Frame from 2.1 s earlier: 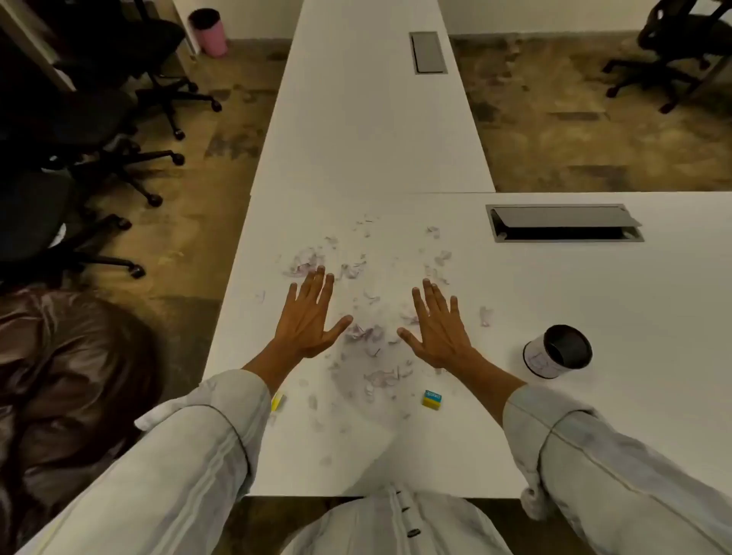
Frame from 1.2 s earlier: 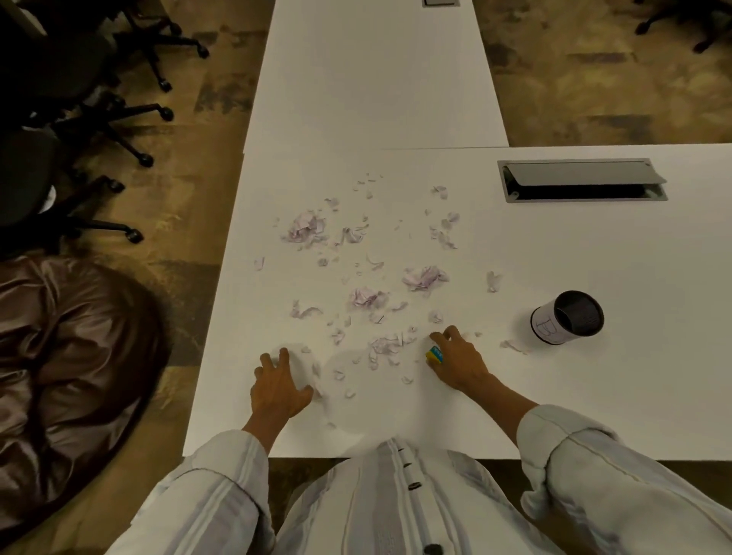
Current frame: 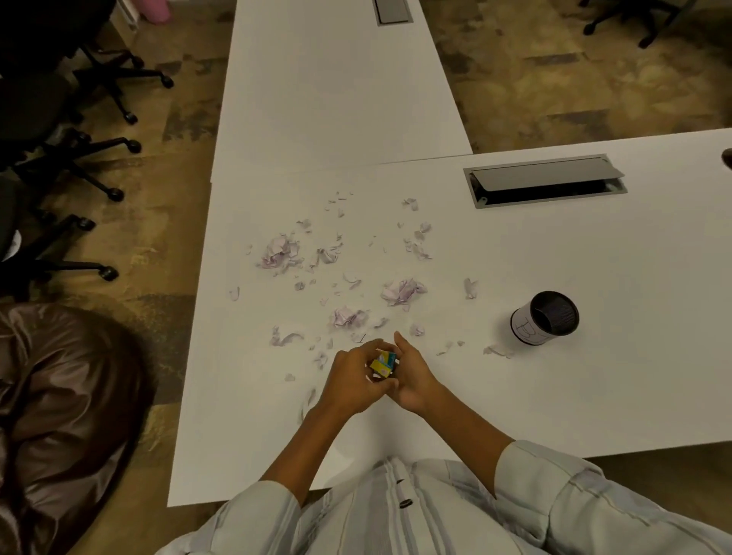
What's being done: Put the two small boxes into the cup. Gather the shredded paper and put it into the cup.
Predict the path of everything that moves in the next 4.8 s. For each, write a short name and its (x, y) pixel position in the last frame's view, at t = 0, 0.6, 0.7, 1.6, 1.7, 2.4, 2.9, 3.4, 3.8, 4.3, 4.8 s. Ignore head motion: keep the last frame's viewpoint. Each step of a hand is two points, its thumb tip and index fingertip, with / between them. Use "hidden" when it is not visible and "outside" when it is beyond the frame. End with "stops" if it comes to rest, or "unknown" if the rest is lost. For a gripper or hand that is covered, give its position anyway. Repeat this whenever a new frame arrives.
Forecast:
small yellow and blue box: (389, 359) (521, 307) (558, 304) hidden hidden hidden hidden hidden hidden hidden hidden
small yellow and blue box: (380, 368) (514, 317) (551, 312) hidden hidden hidden hidden hidden hidden hidden hidden
bunch of shredded paper: (350, 318) (350, 318) (350, 318) (350, 318) (350, 318) (350, 318) (367, 325) (369, 365) (372, 369) (500, 305) (546, 303)
left hand: (398, 380)/(390, 341) (361, 358)/(334, 329) (366, 361)/(339, 332) (338, 453)/(303, 394) (339, 440)/(310, 399) (338, 359)/(290, 312) (359, 358)/(330, 300) (371, 377)/(369, 342) (361, 368)/(368, 365) (442, 318)/(451, 311) (545, 299)/(551, 294)
right hand: (393, 336)/(371, 346) (546, 292)/(506, 293) (590, 285)/(545, 288) (465, 360)/(484, 338) (461, 361)/(477, 338) (441, 317)/(462, 284) (396, 324)/(401, 275) (375, 388)/(371, 345) (386, 368)/(381, 360) (490, 298)/(490, 296) (542, 308)/(549, 309)

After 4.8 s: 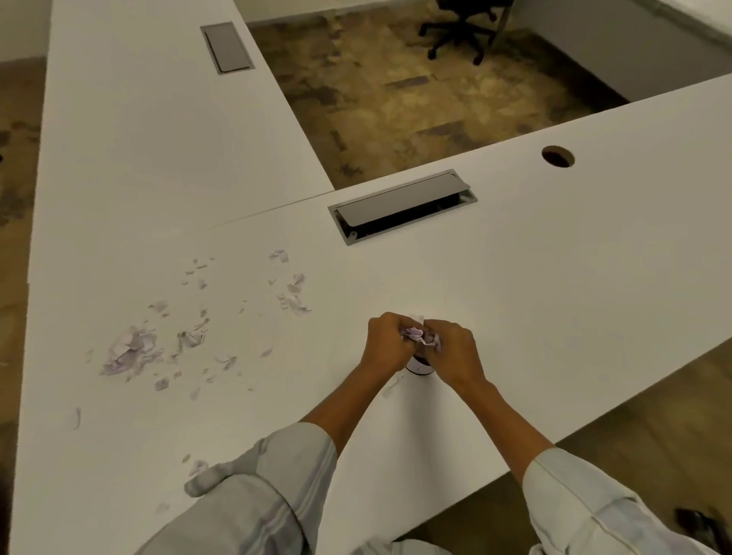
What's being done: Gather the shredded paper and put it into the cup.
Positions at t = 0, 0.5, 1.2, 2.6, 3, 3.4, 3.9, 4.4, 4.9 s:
bunch of shredded paper: (420, 336) (439, 346) (430, 340) stops
pile of shredded paper: (132, 351) (132, 351) (132, 351) (132, 351) (132, 351) (132, 351) (134, 349) (168, 341) (191, 338)
left hand: (412, 336)/(418, 329) (439, 353)/(437, 331) (323, 409)/(310, 373) (234, 486)/(199, 469) (190, 487)/(135, 498) (211, 419)/(176, 417) (130, 358)/(76, 379) (124, 332)/(76, 350) (181, 306)/(171, 320)
right hand: (417, 343)/(422, 343) (461, 350)/(468, 326) (387, 414)/(387, 384) (235, 479)/(247, 421) (346, 392)/(360, 368) (263, 391)/(271, 364) (280, 295)/(298, 286) (274, 264)/(286, 250) (199, 327)/(215, 312)

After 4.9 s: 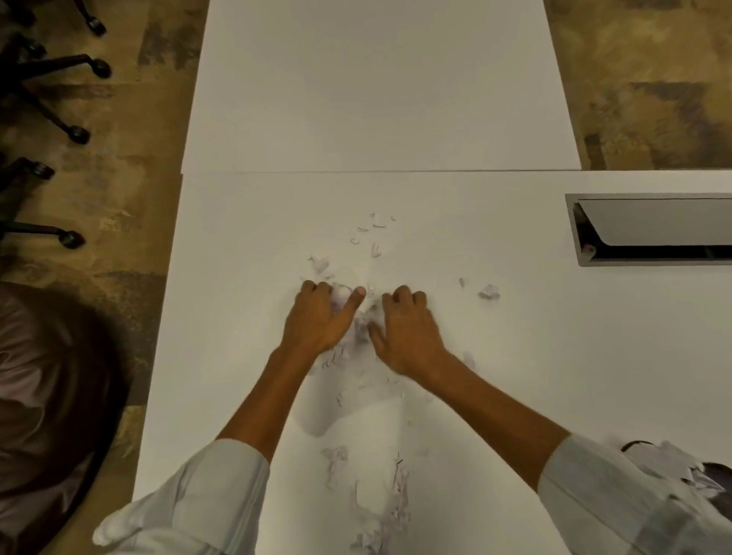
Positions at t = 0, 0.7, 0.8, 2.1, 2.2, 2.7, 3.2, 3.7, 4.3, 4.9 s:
pile of shredded paper: (349, 320) (355, 335) (365, 345) (368, 396) (379, 408) (385, 397) (398, 444) (394, 445) (393, 479) (395, 488)
left hand: (361, 289)/(332, 290) (360, 286)/(357, 265) (363, 318)/(363, 298) (376, 398)/(353, 372) (388, 416)/(363, 383) (406, 418)/(357, 331) (439, 524)/(380, 407) outside/(361, 443) outside/(371, 459) (406, 518)/(407, 498)
right hand: (370, 319)/(386, 301) (368, 272)/(364, 260) (374, 309)/(368, 295) (372, 371)/(359, 358) (381, 374)/(364, 365) (350, 291)/(353, 258) (408, 423)/(406, 375) (445, 345)/(466, 318) (415, 528)/(410, 409) (420, 500)/(404, 468)

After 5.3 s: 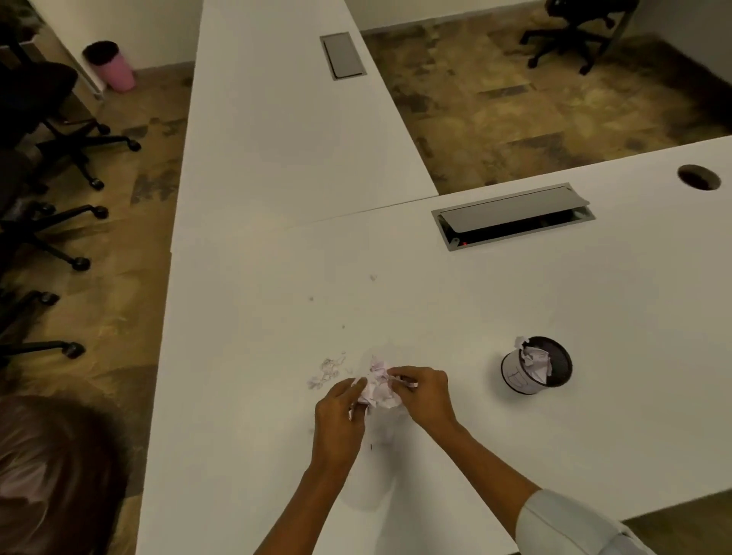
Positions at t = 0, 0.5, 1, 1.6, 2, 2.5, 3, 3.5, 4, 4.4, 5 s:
pile of shredded paper: (379, 389) (536, 354) (546, 366) (528, 358) (531, 360) (549, 362) (549, 362) (549, 362) (550, 364) (549, 358) (549, 358)
left hand: (360, 403)/(367, 381) (524, 357)/(525, 341) (545, 358)/(542, 360) (538, 362)/(536, 333) (542, 377)/(527, 358) (542, 364)/(531, 368) (518, 323)/(508, 323) (546, 336)/(541, 335) (544, 360)/(550, 357) (557, 390)/(524, 345) (543, 362)/(543, 362)
right hand: (393, 382)/(390, 373) (553, 347)/(553, 341) (568, 372)/(552, 359) (536, 364)/(531, 362) (550, 364)/(543, 366) (593, 408)/(607, 382) (607, 372)/(607, 367) (578, 379)/(588, 371) (565, 361)/(565, 352) (571, 392)/(589, 386) (568, 362)/(572, 363)

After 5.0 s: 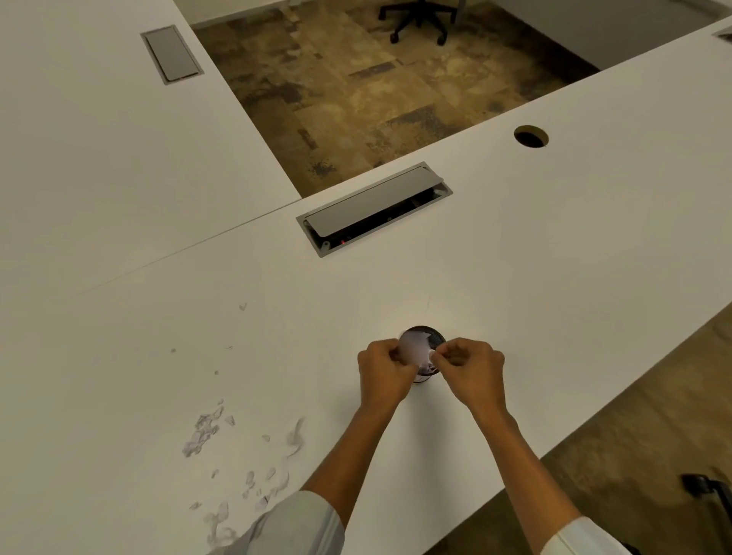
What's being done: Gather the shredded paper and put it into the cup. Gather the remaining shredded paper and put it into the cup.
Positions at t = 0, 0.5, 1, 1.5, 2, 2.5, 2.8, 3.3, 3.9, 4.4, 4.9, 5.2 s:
small shredded paper scraps: (205, 431) (205, 431) (205, 431) (205, 431) (205, 431) (222, 470) (223, 500) (237, 493) (238, 506) (231, 501) (243, 513) (250, 505)
left hand: (411, 361)/(411, 362) (327, 369)/(332, 354) (228, 486)/(179, 465) (181, 467)/(126, 454) (171, 371)/(139, 349) (199, 413)/(191, 384) (211, 469)/(204, 435) (233, 544)/(178, 502) outside/(177, 528) (258, 539)/(199, 482) (233, 531)/(243, 524) (241, 515)/(244, 509)
right hand: (433, 354)/(437, 354) (406, 367)/(401, 361) (337, 375)/(357, 347) (252, 374)/(271, 344) (224, 327)/(239, 301) (206, 405)/(203, 375) (221, 459)/(210, 424) (262, 433)/(258, 388) (286, 520)/(300, 437) (246, 511)/(233, 449) (296, 539)/(268, 520) (270, 488)/(259, 483)

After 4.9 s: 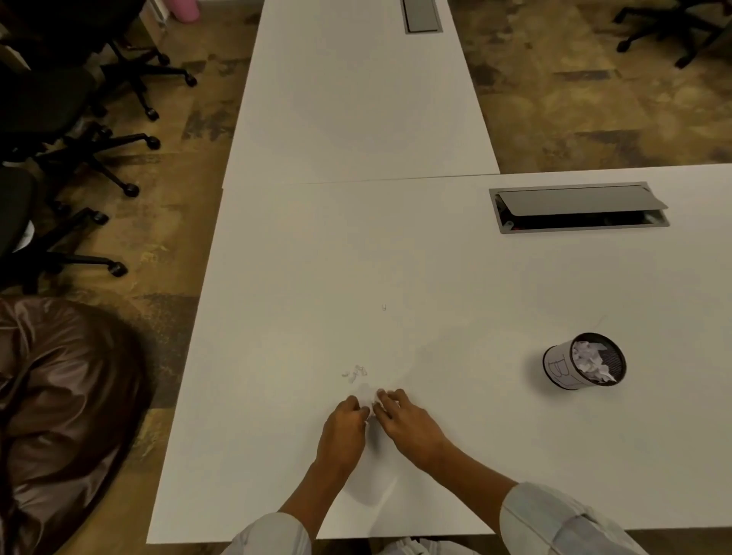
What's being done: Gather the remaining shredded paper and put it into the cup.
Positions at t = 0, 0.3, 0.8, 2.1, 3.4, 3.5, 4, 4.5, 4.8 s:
small shredded paper scraps: (369, 406) (382, 404) (584, 356) (592, 349) (597, 356) stops
left hand: (363, 414)/(367, 414) (374, 406)/(377, 403) (540, 356)/(537, 356) (522, 338)/(530, 323) (346, 387)/(358, 339) (346, 390)/(363, 342) (341, 443)/(351, 398) (353, 413)/(361, 402) (348, 424)/(360, 403)
right hand: (403, 451)/(384, 424) (400, 400)/(390, 391) (590, 360)/(587, 352) (592, 356)/(586, 353) (403, 326)/(387, 300) (399, 330)/(381, 302) (389, 434)/(378, 397) (378, 439)/(362, 412) (414, 425)/(406, 409)

